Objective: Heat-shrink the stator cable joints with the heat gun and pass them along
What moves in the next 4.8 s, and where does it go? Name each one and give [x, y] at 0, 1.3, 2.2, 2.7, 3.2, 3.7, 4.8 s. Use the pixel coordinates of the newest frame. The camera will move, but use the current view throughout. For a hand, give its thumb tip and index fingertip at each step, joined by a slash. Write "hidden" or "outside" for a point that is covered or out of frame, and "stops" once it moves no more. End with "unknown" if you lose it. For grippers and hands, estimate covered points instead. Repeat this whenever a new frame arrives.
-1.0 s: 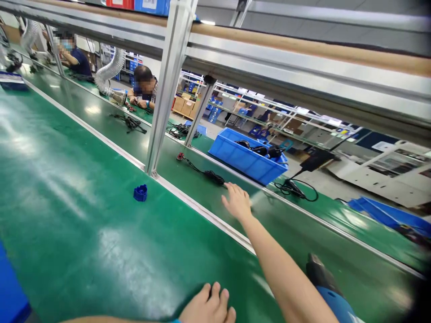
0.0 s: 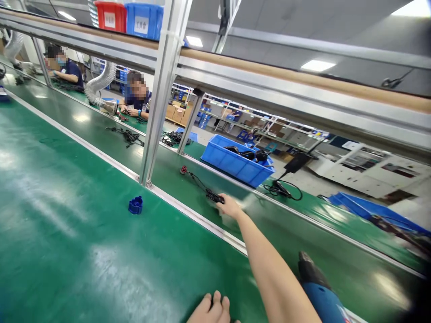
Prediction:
blue heat gun: [322, 296] [322, 296] [322, 296] [322, 296] [322, 296] [322, 296] outside
pair of red stators with black cables: [211, 195] [254, 261] outside outside outside outside outside
left hand: outside/[239, 316] [214, 206]/[213, 199] outside/[209, 301] outside outside outside/[223, 321] outside
right hand: [213, 200]/[215, 197] [273, 291]/[261, 266] outside outside outside outside outside

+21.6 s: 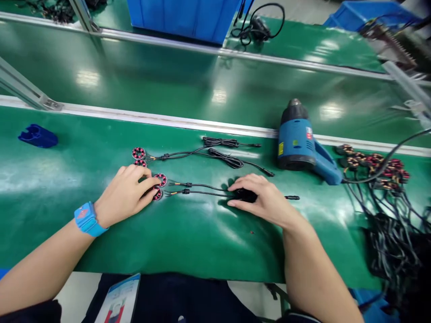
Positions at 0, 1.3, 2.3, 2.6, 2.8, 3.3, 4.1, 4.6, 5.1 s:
pair of red stators with black cables: [232, 195] [235, 210] stops
red stator with black cable: [217, 155] [223, 167] [217, 164] [212, 154] [211, 154] [229, 169] [252, 186] [240, 186] [238, 195]
left hand: [154, 190]/[158, 184] [136, 166]/[142, 158] [138, 184]/[138, 175] [136, 168]/[142, 161] [139, 165]/[144, 159] [128, 159]/[130, 158] [162, 192]/[165, 188] [162, 191]/[155, 187] [150, 189]/[141, 177]
right hand: [230, 203]/[231, 193] [234, 178]/[234, 169] [222, 173]/[227, 164] [235, 157]/[230, 153] [222, 162]/[227, 150] [231, 176]/[234, 169] [263, 188]/[264, 185] [252, 187]/[253, 183] [248, 178]/[248, 170]

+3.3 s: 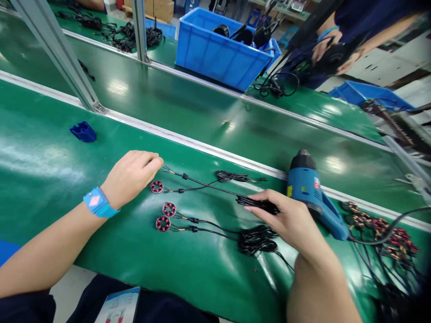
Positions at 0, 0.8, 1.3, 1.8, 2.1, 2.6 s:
red stator with black cable: [242, 199] [261, 221] [248, 218] [244, 226] stops
red stator with black cable: [223, 176] [223, 176] [223, 176] [223, 176] [226, 180] [254, 211]
left hand: [157, 168]/[159, 168] [179, 205]/[181, 202] [178, 204]/[172, 199] [169, 200]/[161, 187] [163, 192]/[159, 179] [165, 193]/[161, 193]
right hand: [247, 207]/[249, 200] [272, 225]/[273, 223] [261, 221]/[262, 218] [259, 212]/[258, 204] [238, 185]/[231, 170] [260, 218]/[269, 219]

